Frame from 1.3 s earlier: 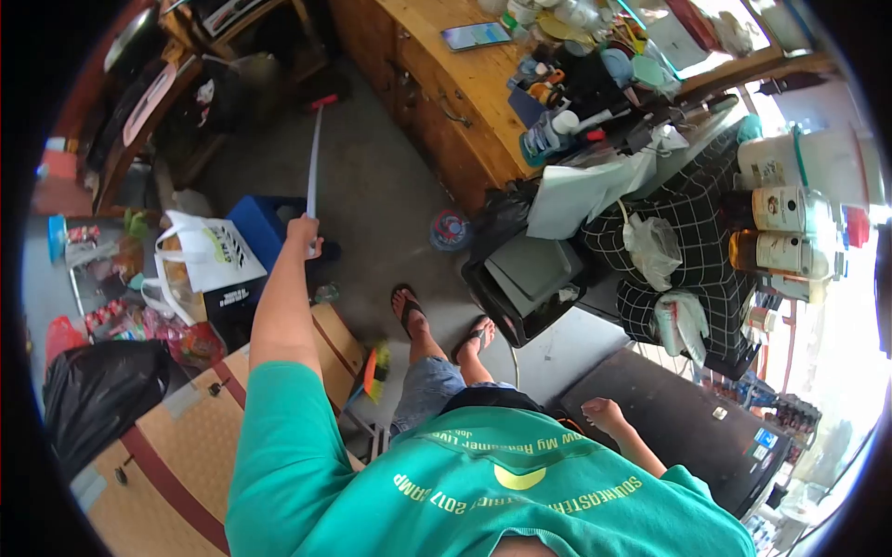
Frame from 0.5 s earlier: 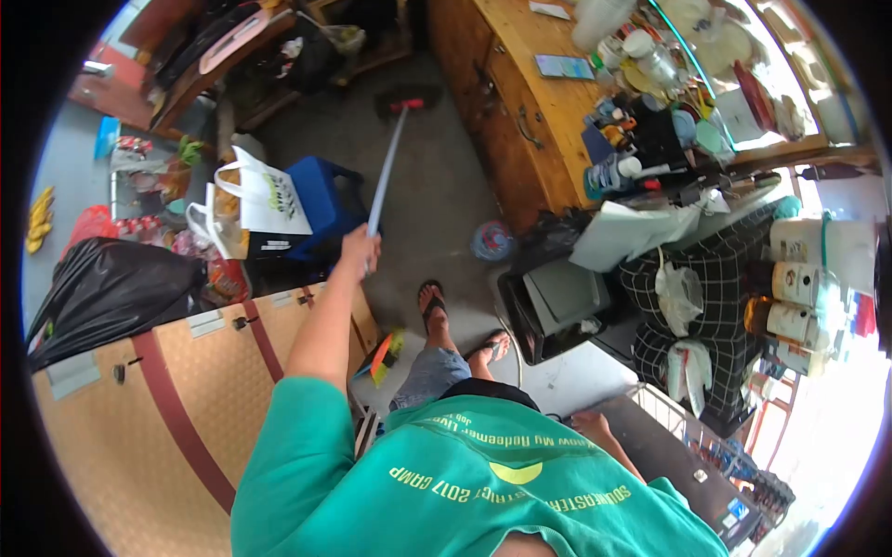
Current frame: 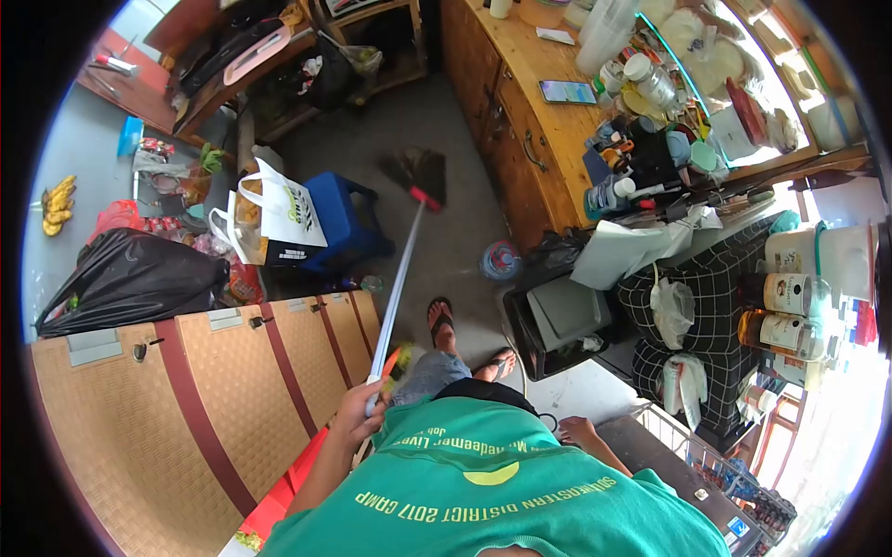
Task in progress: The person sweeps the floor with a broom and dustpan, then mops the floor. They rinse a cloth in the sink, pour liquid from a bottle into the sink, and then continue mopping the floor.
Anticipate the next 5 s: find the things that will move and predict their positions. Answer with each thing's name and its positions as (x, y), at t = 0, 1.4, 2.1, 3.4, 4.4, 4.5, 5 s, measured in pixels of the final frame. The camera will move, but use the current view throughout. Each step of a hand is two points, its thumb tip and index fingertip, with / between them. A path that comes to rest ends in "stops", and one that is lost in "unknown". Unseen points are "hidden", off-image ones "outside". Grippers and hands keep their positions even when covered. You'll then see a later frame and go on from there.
broom with red head and pale blue handle: (403, 267) (403, 152) (394, 161) (386, 224) (395, 213) (384, 193) (390, 194)
left hand: (377, 378)/(386, 378) (388, 210)/(381, 212) (378, 214)/(377, 222) (384, 315)/(380, 310) (424, 248)/(418, 248) (409, 224)/(401, 220) (434, 225)/(431, 225)
right hand: (561, 420)/(558, 421) (580, 424)/(578, 423) (576, 418)/(574, 418) (578, 427)/(576, 428) (571, 445)/(569, 445) (569, 441)/(567, 439) (556, 442)/(553, 437)

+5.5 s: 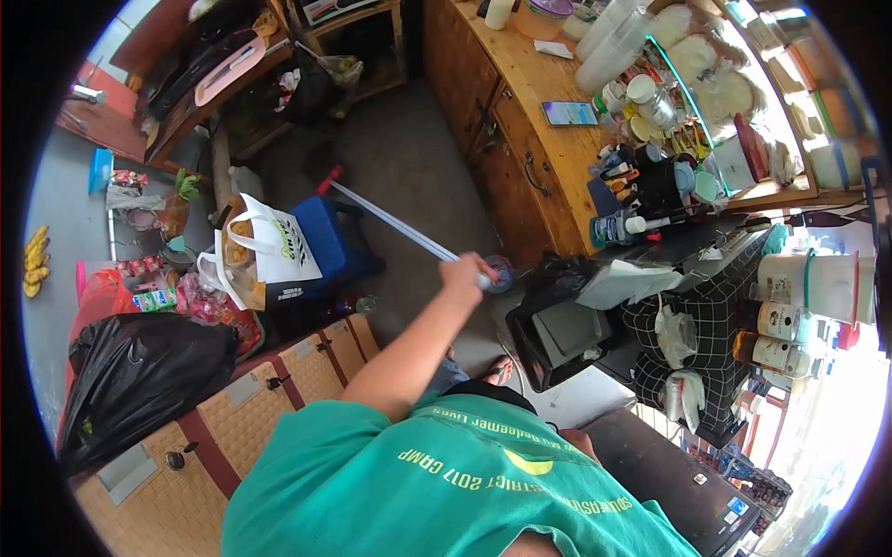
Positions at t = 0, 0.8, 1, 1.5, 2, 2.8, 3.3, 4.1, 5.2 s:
broom with red head and pale blue handle: (393, 221) (352, 196) (410, 247) (398, 221) (429, 341) (428, 530) (413, 531) (419, 518) (533, 427)
left hand: (477, 254)/(477, 251) (409, 221)/(398, 213) (485, 310)/(463, 291) (435, 281)/(416, 264) (429, 428)/(419, 400) outside outside outside (375, 286)/(373, 285)
right hand: (561, 435)/(556, 430) (557, 464)/(555, 459) (561, 456)/(559, 453) (575, 440)/(571, 436) (580, 414)/(581, 408) (432, 538)/(426, 538) (410, 531)/(413, 529) (422, 519)/(424, 516) (557, 438)/(553, 436)

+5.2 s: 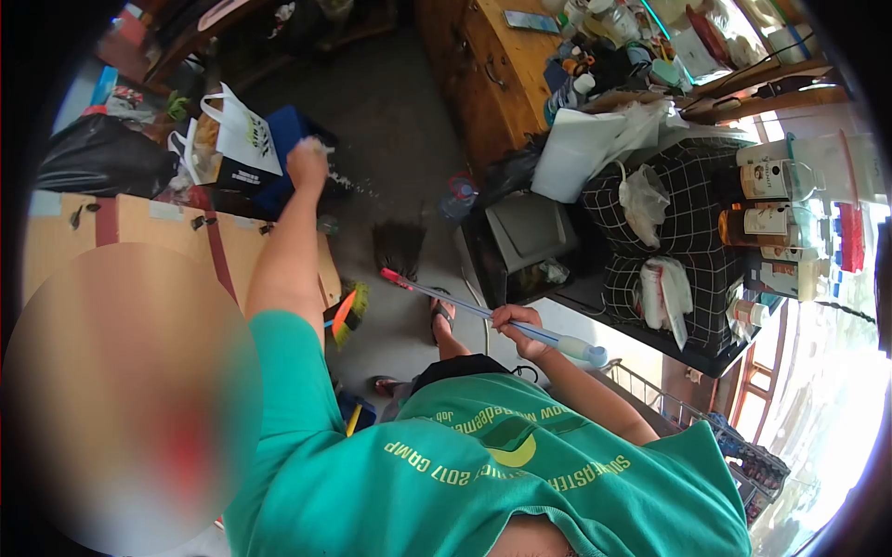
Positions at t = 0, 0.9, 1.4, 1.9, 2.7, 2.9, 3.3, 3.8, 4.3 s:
broom with red head and pale blue handle: (471, 308) (446, 322) (376, 352) (348, 403) (354, 421) (339, 430) (257, 465) (268, 409) (278, 378)
left hand: (318, 143)/(316, 144) (308, 166)/(313, 154) (309, 475)/(302, 467) outside (266, 544)/(266, 536) (265, 517)/(263, 512) (259, 517)/(258, 513) (263, 556)/(263, 545) (254, 554)/(254, 555)
right hand: (502, 326)/(497, 324) (471, 340)/(468, 339) (365, 366)/(364, 364) (334, 418)/(334, 417) (354, 445)/(352, 443) (322, 452)/(321, 447) (199, 489)/(198, 484) (220, 414)/(217, 407) (229, 382)/(232, 363)

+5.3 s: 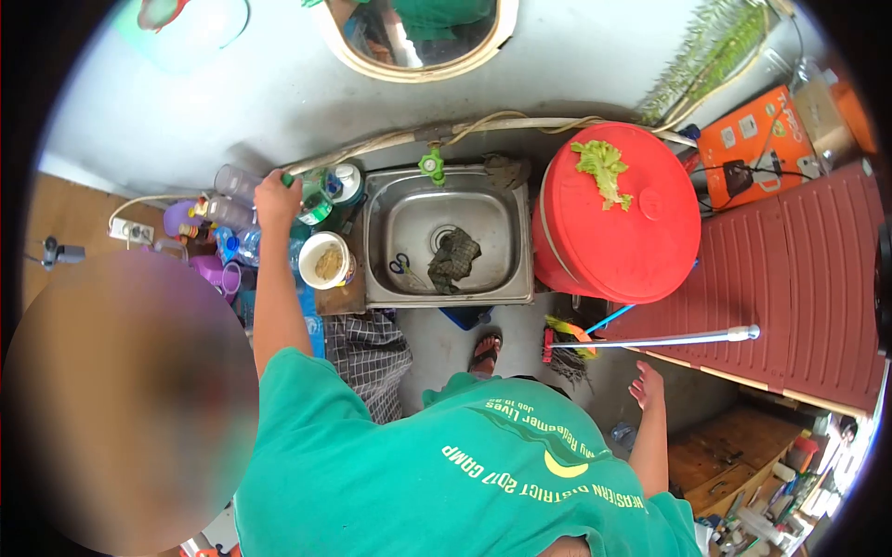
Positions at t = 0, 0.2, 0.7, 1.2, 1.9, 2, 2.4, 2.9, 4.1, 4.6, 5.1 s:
green plastic soda bottle: (311, 203) (305, 187) (622, 315) (721, 419) (727, 471) (727, 471) (738, 466) (735, 454) (733, 428) stops
green bottle cap: (287, 180) (266, 172) (746, 374) (779, 419) (762, 504) (760, 499) (770, 497) (775, 493) (681, 522) (675, 519) (673, 513)
left hand: (296, 176)/(284, 171) (282, 168)/(272, 156) (715, 376)/(751, 359) (735, 474)/(769, 437) (729, 497)/(754, 480) (731, 496)/(756, 479) (742, 490)/(761, 475) (740, 475)/(752, 463) (737, 447)/(746, 430) stops
right hand: (640, 359)/(641, 362) (612, 372)/(610, 370) (666, 323)/(621, 298) (718, 453)/(708, 432) (765, 506)/(762, 502) (761, 503)/(761, 499) (767, 500)/(775, 492) (769, 494)/(777, 487) (679, 522)/(680, 516) (673, 519)/(672, 513) (671, 512)/(670, 507)

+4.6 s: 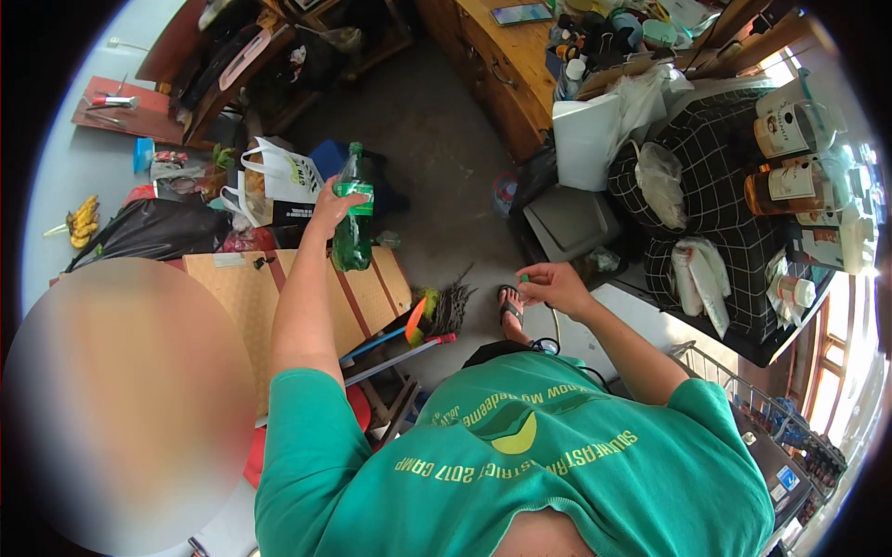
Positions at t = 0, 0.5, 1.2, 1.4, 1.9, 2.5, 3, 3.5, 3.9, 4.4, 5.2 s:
green plastic soda bottle: (354, 209) (352, 205) (336, 195) (332, 225) (328, 366) (323, 516) (349, 537) (367, 527) (367, 524) (382, 528) (382, 528)
green bottle cap: (524, 278) (512, 288) (414, 216) (370, 185) (269, 405) outside outside (350, 547) (364, 540) (374, 544) (374, 544)
left hand: (366, 195)/(349, 174) (364, 189)/(348, 169) (346, 189)/(314, 167) (345, 231)/(300, 202) (331, 393)/(285, 361) (334, 540)/(296, 530) (355, 548)/(333, 555) (371, 534)/(349, 541) (367, 529)/(359, 539) (378, 529)/(383, 540) (341, 509)/(343, 502)
right hand: (523, 284)/(519, 274) (512, 292)/(507, 287) (469, 226)/(468, 230) (372, 187)/(376, 180) (291, 379)/(267, 377) (302, 556)/(292, 547) (328, 555)/(326, 541) (347, 534)/(353, 529) (343, 537)/(348, 532) (335, 543)/(327, 540) (339, 513)/(347, 518)

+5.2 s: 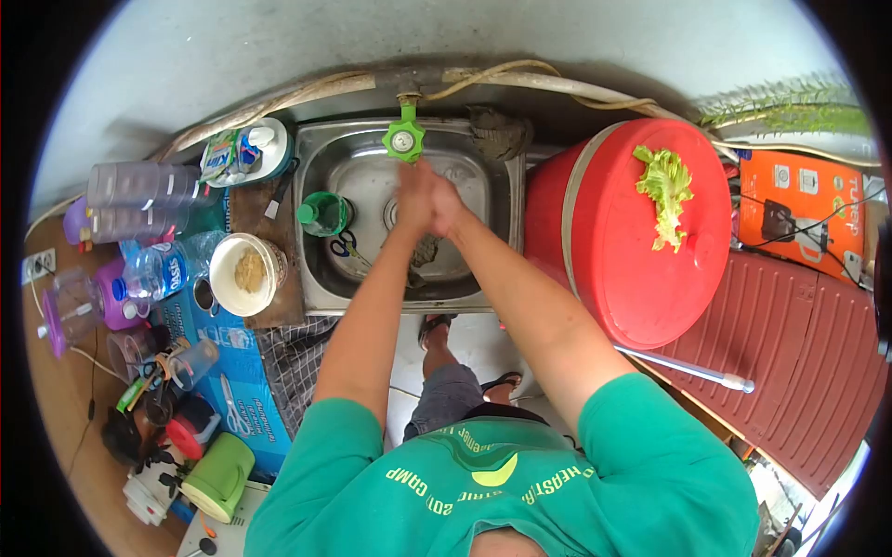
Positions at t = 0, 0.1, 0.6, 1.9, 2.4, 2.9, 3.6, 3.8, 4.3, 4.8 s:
gray-brown striped rag: (500, 134) (500, 134) (500, 134) (494, 135) (445, 201) (433, 192) (416, 179) (420, 172) (432, 203) (424, 178)
left hand: (424, 162)/(420, 157) (412, 156)/(396, 149) (420, 167)/(411, 172) (414, 186)/(412, 178) (418, 182)/(421, 174) (438, 199)/(429, 188) (415, 180)/(414, 171) (413, 176)/(409, 165) (413, 164)/(413, 169) (422, 182)/(412, 170)
right hand: (420, 159)/(398, 168) (415, 154)/(392, 161) (412, 163)/(400, 164) (484, 159)/(485, 140) (473, 187)/(446, 176) (448, 174)/(430, 173) (420, 174)/(408, 180) (411, 165)/(397, 173) (447, 186)/(441, 196) (423, 170)/(408, 174)

